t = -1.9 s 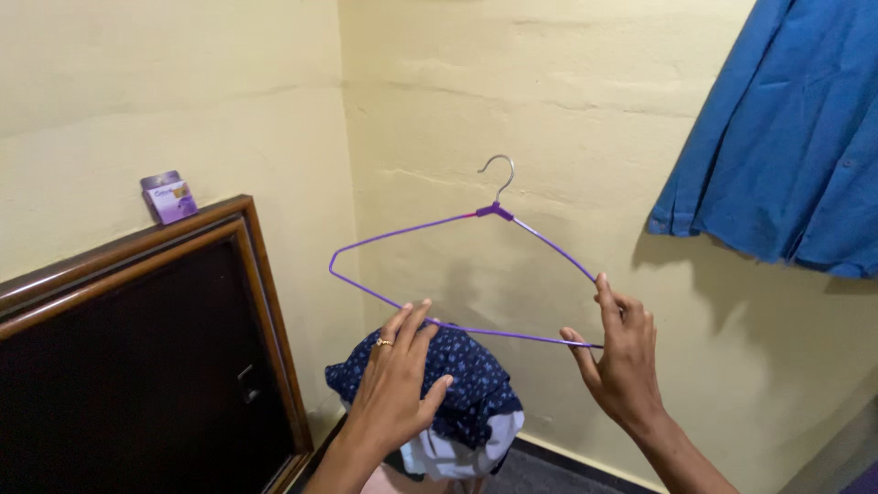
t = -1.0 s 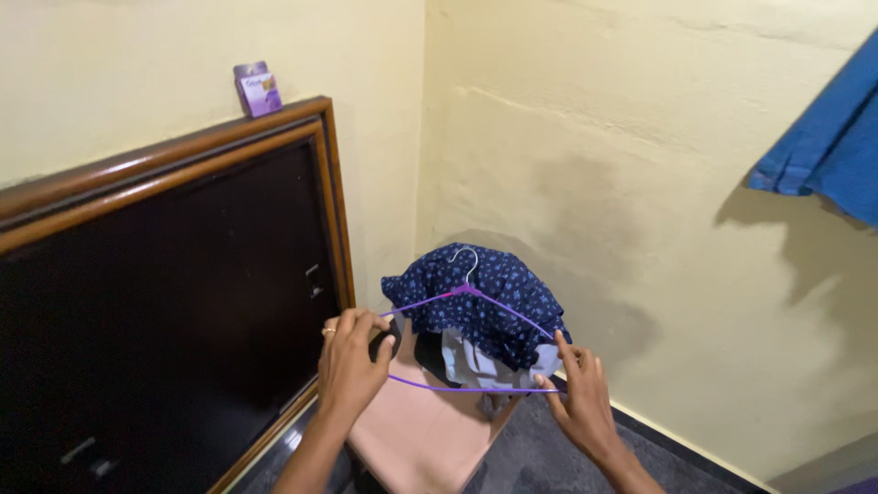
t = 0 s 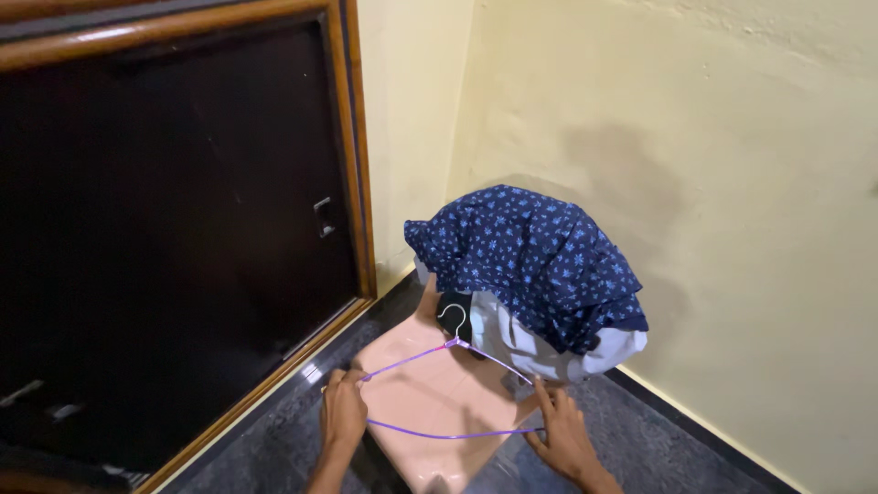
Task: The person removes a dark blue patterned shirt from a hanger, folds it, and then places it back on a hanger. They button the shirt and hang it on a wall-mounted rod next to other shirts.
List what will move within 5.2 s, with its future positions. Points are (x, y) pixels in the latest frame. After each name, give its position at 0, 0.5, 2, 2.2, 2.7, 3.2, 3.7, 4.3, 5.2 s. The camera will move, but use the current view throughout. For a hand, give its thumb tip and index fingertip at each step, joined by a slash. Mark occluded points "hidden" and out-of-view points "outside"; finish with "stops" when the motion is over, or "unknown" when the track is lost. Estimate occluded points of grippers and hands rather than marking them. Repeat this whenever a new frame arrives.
dark blue floral shirt: (528, 261) (528, 261) (528, 261) (528, 261) (528, 261) (544, 253) (572, 209) (545, 201) (609, 176)
left hand: (357, 385)/(365, 375) (367, 400)/(372, 392) (455, 348)/(454, 329) (467, 347)/(464, 320) (482, 335)/(483, 308) (475, 303)/(472, 279) (486, 210)/(486, 188) (561, 146)/(561, 128) (546, 193)/(531, 156)
right hand: (526, 433)/(538, 373) (509, 435)/(514, 387) (492, 370)/(500, 327) (489, 361)/(498, 317) (498, 334)/(498, 299) (503, 331)/(482, 296) (496, 229)/(513, 207) (550, 162)/(559, 152) (738, 73)/(743, 77)

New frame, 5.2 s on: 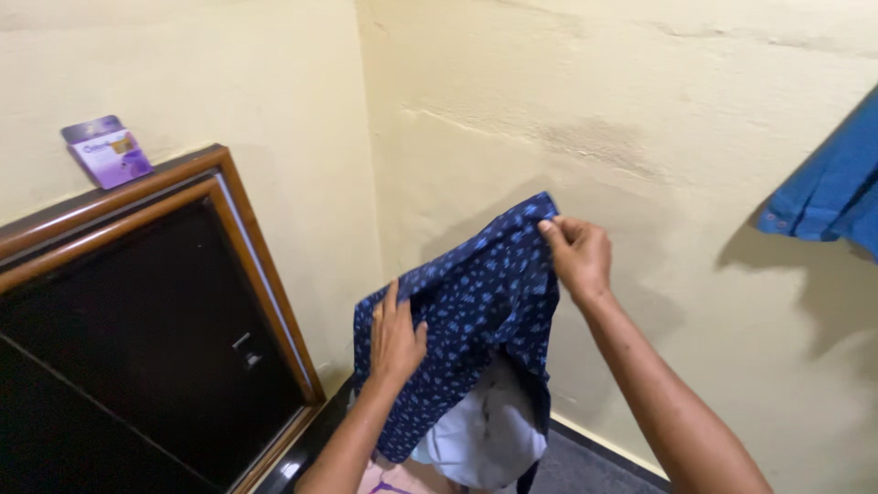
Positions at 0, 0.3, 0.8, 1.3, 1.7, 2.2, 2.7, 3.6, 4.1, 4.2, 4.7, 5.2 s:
dark blue floral shirt: (464, 313) (521, 300) (657, 302) outside outside (825, 401) (678, 360) (464, 400) (468, 412) (469, 407) (474, 386) (468, 370)
left hand: (424, 324)/(406, 293) (476, 268)/(472, 240) (668, 251)/(657, 214) outside outside (742, 363)/(784, 326) (634, 385)/(658, 316) (398, 452)/(393, 397) (428, 374)/(434, 329) (443, 363)/(444, 333) (431, 317)/(418, 316) (428, 307)/(417, 306)
right hand: (543, 221)/(551, 219) (646, 198)/(639, 200) outside/(876, 186) outside outside outside (767, 261)/(755, 257) (466, 282)/(465, 273) (434, 307)/(431, 300) (436, 310)/(429, 307) (456, 308)/(440, 298) (471, 377)/(482, 339)

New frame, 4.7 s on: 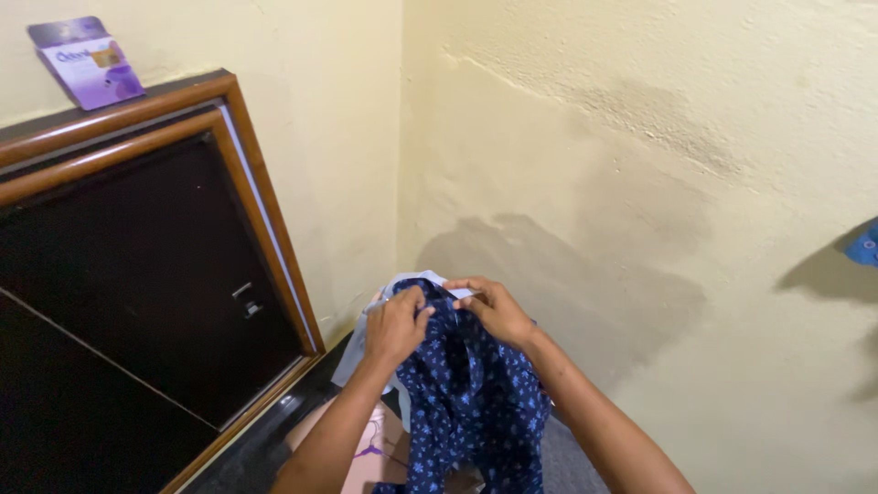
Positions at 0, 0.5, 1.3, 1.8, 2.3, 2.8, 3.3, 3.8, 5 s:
dark blue floral shirt: (469, 398) (464, 376) (473, 350) (470, 370) (472, 366) (474, 370) (474, 375) (475, 380) (482, 378)
left hand: (432, 308)/(418, 305) (432, 291)/(420, 287) (421, 296)/(412, 293) (428, 301)/(421, 299) (452, 316)/(442, 299) (444, 285)/(448, 291) (435, 308)/(437, 307) (432, 314)/(433, 316) (495, 368)/(500, 345)
right hand: (462, 301)/(446, 287) (468, 380)/(488, 340) (497, 241)/(501, 245) (467, 311)/(456, 304) (495, 366)/(503, 343) (517, 354)/(520, 342) (551, 360)/(550, 351) (540, 379)/(540, 369) (525, 346)/(518, 350)

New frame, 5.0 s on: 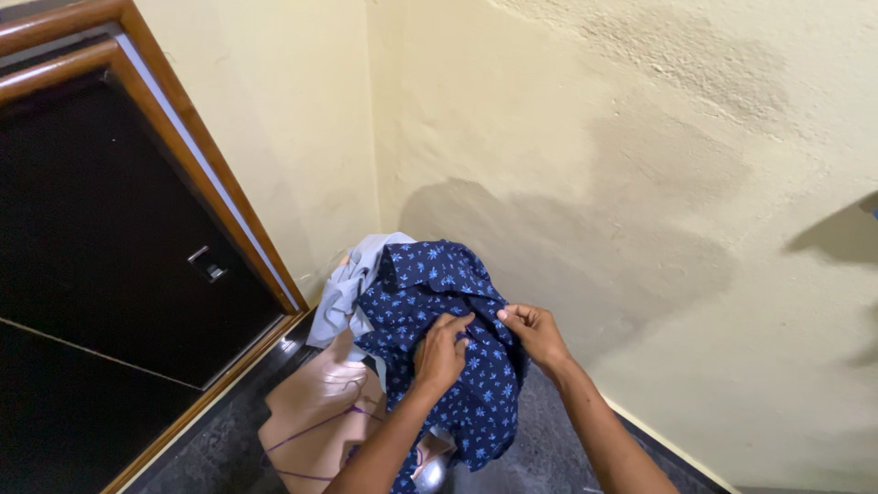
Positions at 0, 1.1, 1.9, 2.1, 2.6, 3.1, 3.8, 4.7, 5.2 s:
dark blue floral shirt: (453, 350) (448, 349) (425, 349) (423, 345) (425, 345) (421, 348) (419, 348) (425, 348) (430, 351)
left hand: (466, 340)/(472, 315) (444, 316)/(452, 278) (388, 289)/(398, 260) (395, 299)/(394, 259) (400, 306)/(406, 276) (398, 284)/(385, 272) (403, 277)/(385, 266) (403, 271)/(387, 255) (404, 271)/(386, 256)
right hand: (500, 315)/(494, 319) (507, 311)/(508, 315) (429, 298)/(435, 266) (422, 291)/(422, 272) (423, 284)/(421, 273) (415, 284)/(418, 275) (411, 291)/(408, 276) (484, 311)/(481, 298) (488, 325)/(493, 320)

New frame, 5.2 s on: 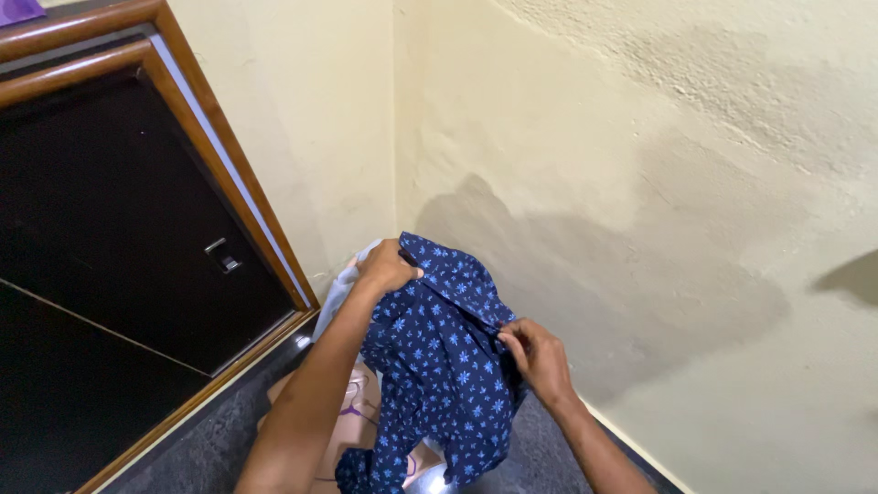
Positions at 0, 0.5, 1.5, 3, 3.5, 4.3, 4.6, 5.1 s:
left hand: (422, 276)/(405, 259) (424, 277)/(410, 263) (491, 348)/(485, 336) (497, 335)/(487, 331) stops
right hand: (501, 336)/(507, 331) (496, 353)/(497, 344) (514, 330)/(517, 331) (505, 340)/(504, 346) (507, 342)/(506, 351) (511, 334)/(509, 339) (507, 335)/(504, 340) (507, 340)/(503, 341)

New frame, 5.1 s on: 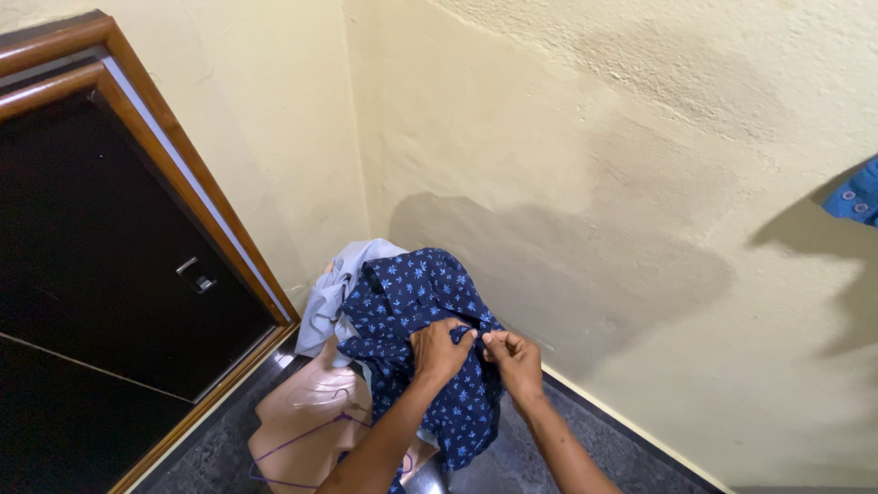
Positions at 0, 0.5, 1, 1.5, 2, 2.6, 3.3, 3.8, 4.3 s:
dark blue floral shirt: (429, 347) (430, 346) (430, 347) (431, 348) (431, 349) (428, 350) (419, 364) (412, 358) (414, 351)
left hand: (475, 332)/(463, 328) (474, 334)/(466, 330) (484, 350)/(465, 335) (483, 350)/(470, 336) (474, 341)/(471, 336) (473, 340)/(467, 336) (402, 291)/(377, 288) (360, 259)/(359, 264) (381, 303)/(367, 300)
right hand: (487, 337)/(483, 339) (486, 340)/(482, 339) (481, 339)/(482, 344) (477, 326)/(479, 336) (478, 325)/(477, 333) (480, 322)/(478, 330) (470, 330)/(463, 315) (438, 335)/(434, 329) (421, 339)/(430, 328)

